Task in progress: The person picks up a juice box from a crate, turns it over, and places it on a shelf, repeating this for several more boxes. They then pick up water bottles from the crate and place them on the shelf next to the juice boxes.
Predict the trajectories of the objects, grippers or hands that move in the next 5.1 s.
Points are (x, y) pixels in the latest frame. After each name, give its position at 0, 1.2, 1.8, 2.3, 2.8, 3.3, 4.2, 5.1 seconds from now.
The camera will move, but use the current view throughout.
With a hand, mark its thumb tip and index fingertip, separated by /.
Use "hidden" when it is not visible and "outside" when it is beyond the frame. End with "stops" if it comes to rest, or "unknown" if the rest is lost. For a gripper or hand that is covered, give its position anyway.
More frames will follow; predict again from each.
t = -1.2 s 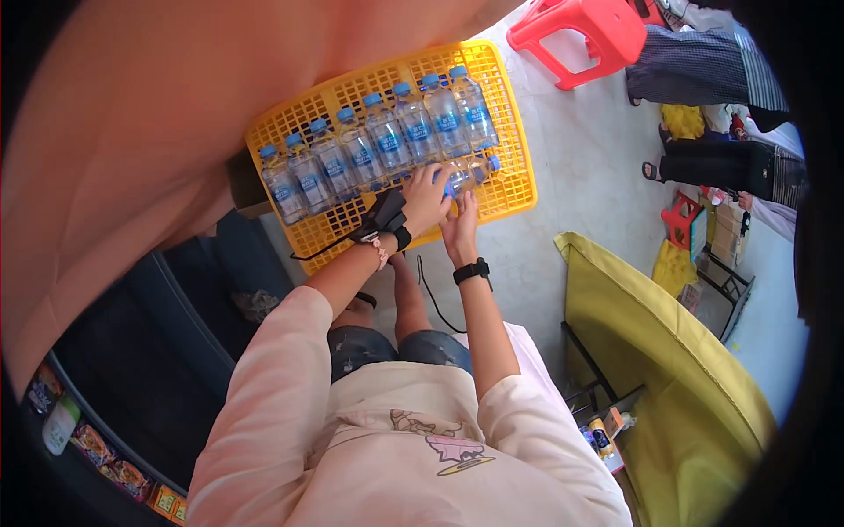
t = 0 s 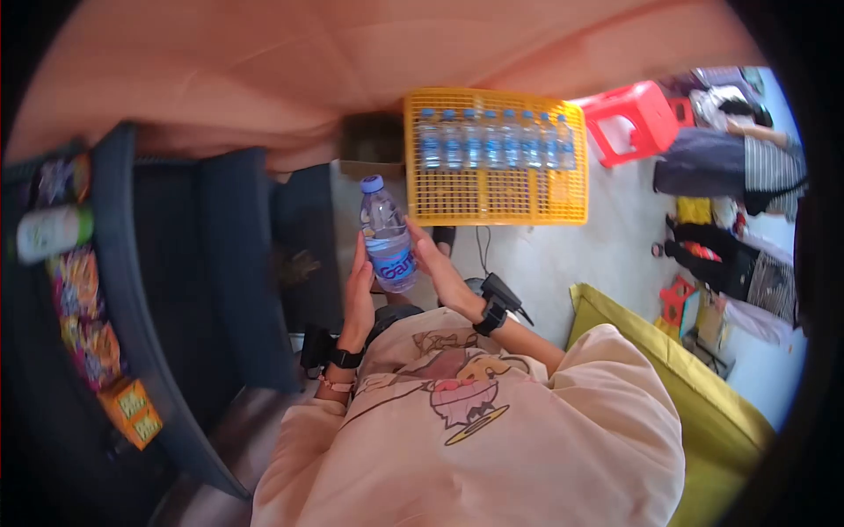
large Ganten water bottle: (388, 240) (170, 494) (164, 483) (156, 472) (137, 458) (132, 452) stops
left hand: (365, 260)/(361, 234) (191, 485)/(176, 490) (183, 475)/(168, 490) (184, 463)/(170, 465) (163, 454)/(149, 451) (170, 456)/(155, 457) (246, 336)/(220, 312) (429, 209)/(433, 195)
right hand: (427, 237)/(407, 219) (185, 489)/(156, 476) (192, 476)/(160, 461) (187, 475)/(162, 455) (169, 465)/(149, 442) (176, 476)/(159, 465) (240, 374)/(219, 339) (435, 186)/(435, 173)

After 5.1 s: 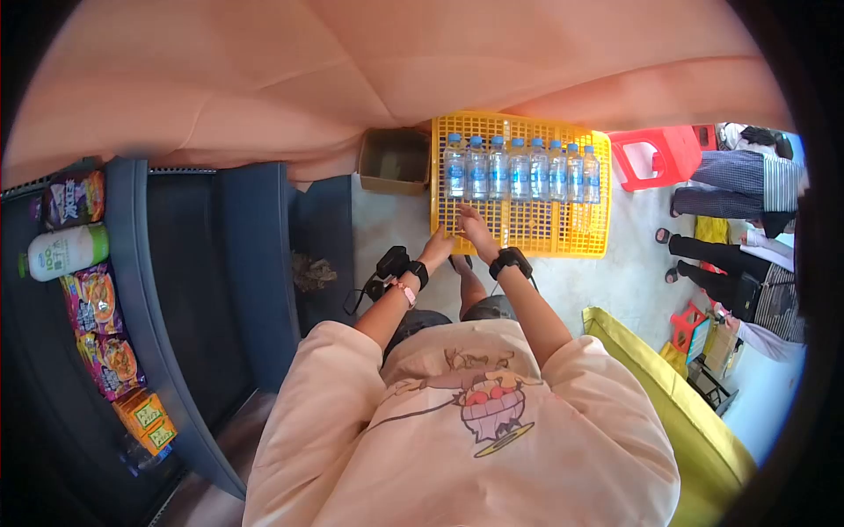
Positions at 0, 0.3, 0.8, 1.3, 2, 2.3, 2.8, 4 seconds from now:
small water bottle with light blue cap: (454, 167) (454, 167) (454, 204) (454, 208) (391, 276) (325, 338) (239, 455) (195, 493)
left hand: (451, 239)/(455, 225) (466, 200)/(444, 188) (461, 246)/(447, 223) (463, 229)/(445, 210) (409, 307)/(380, 281) (365, 365)/(332, 338) (288, 475)/(246, 457) (219, 493)/(206, 494)
right hand: (459, 219)/(460, 204) (460, 197)/(464, 187) (463, 231)/(459, 227) (460, 221)/(462, 208) (413, 288)/(401, 262) (345, 349)/(328, 317) (275, 458)/(233, 440) (223, 497)/(192, 481)

